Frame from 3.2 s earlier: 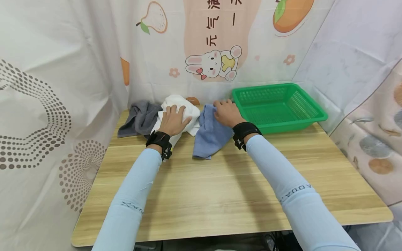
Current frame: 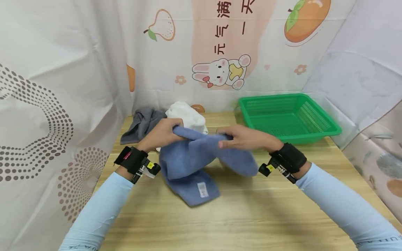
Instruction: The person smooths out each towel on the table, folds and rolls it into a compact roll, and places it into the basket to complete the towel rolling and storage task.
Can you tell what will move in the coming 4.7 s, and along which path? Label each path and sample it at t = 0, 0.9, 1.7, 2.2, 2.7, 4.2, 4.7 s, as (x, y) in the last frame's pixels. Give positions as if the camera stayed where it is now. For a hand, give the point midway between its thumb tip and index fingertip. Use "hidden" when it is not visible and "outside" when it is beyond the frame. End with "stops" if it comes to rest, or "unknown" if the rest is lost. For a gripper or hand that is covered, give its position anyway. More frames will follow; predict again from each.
blue towel: (198, 158) (205, 160) (211, 175) (212, 176) (213, 185) (229, 189) (221, 181)
left hand: (188, 136) (144, 142) (116, 144) (129, 154) (130, 191) (196, 168) (173, 180)
right hand: (222, 144) (252, 157) (310, 140) (302, 152) (297, 195) (202, 167) (245, 150)

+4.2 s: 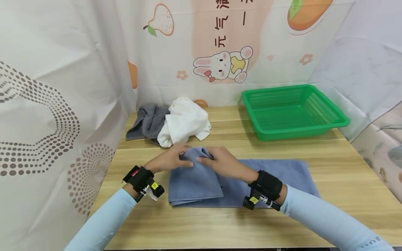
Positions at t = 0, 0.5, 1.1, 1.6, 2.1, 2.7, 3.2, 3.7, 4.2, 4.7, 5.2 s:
blue towel: (230, 184) (223, 176) (221, 180) (214, 177) (210, 178) (209, 176) (208, 176) (214, 170) (214, 170) (216, 167) (224, 166)
left hand: (197, 163) (175, 175) (178, 176) (174, 173) (165, 171) (174, 165) (179, 162) (175, 164) (175, 173) (190, 199) (223, 206)
right hand: (203, 161) (246, 145) (259, 150) (247, 149) (249, 152) (243, 153) (212, 172) (177, 200) (179, 197) (216, 175) (230, 139)

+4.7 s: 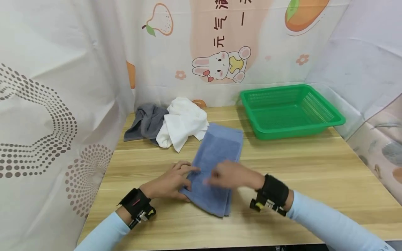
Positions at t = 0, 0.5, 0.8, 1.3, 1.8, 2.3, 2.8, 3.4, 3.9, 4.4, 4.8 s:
blue towel: (216, 166) (224, 165) (229, 164) (228, 161) (227, 158) (228, 158) (226, 156) stops
left hand: (190, 199) (224, 205) (227, 204) (220, 193) (216, 187) (217, 192) (217, 177) (219, 180) (217, 175) (215, 170) (216, 176)
right hand: (217, 174) (229, 138) (231, 143) (240, 204) (246, 188) (250, 190) (248, 177) (247, 181) (248, 175) (248, 171) (245, 175)

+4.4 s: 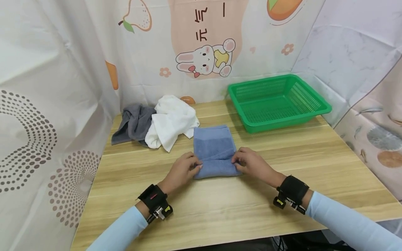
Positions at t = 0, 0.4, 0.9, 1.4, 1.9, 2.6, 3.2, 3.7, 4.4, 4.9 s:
blue towel: (215, 153) (215, 153) (214, 155) (213, 156) (213, 156) (211, 159) (210, 160) (212, 159) (211, 161) (214, 163)
left hand: (205, 168) (207, 173) (205, 168) (204, 161) (206, 168) (203, 164) (203, 163) (203, 165) (203, 156) (211, 164)
right hand: (238, 166) (236, 170) (235, 167) (235, 160) (234, 162) (230, 159) (228, 164) (231, 163) (228, 152) (227, 152)

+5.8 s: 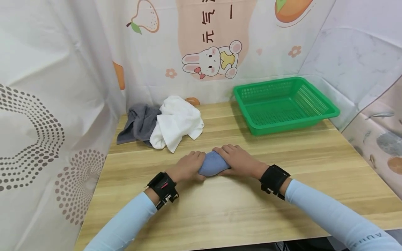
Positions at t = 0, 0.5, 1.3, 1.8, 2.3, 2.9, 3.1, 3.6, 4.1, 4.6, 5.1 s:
blue towel: (214, 163) (213, 160) (212, 163) (223, 144) (245, 115) (247, 108) (245, 108) (243, 104) (245, 100) (252, 100) (254, 99)
left hand: (209, 169) (206, 169) (203, 170) (207, 160) (255, 142) (254, 133) stops
right hand: (220, 163) (223, 160) (224, 162) (238, 144) (260, 121) (261, 114) (261, 113) (259, 110) (260, 108) (266, 106) (267, 105)

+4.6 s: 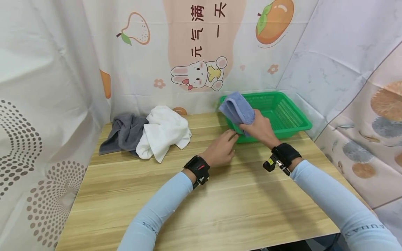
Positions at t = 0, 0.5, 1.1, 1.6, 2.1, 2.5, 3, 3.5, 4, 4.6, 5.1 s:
blue towel: (237, 111) (240, 110) (241, 108) (242, 108) (244, 110) (242, 111) (238, 114) (237, 116) (235, 118) stops
right hand: (250, 116) (251, 115) (252, 114) (253, 113) (255, 114) (253, 116) (248, 121) (247, 122) (242, 119) (241, 123) (243, 119)

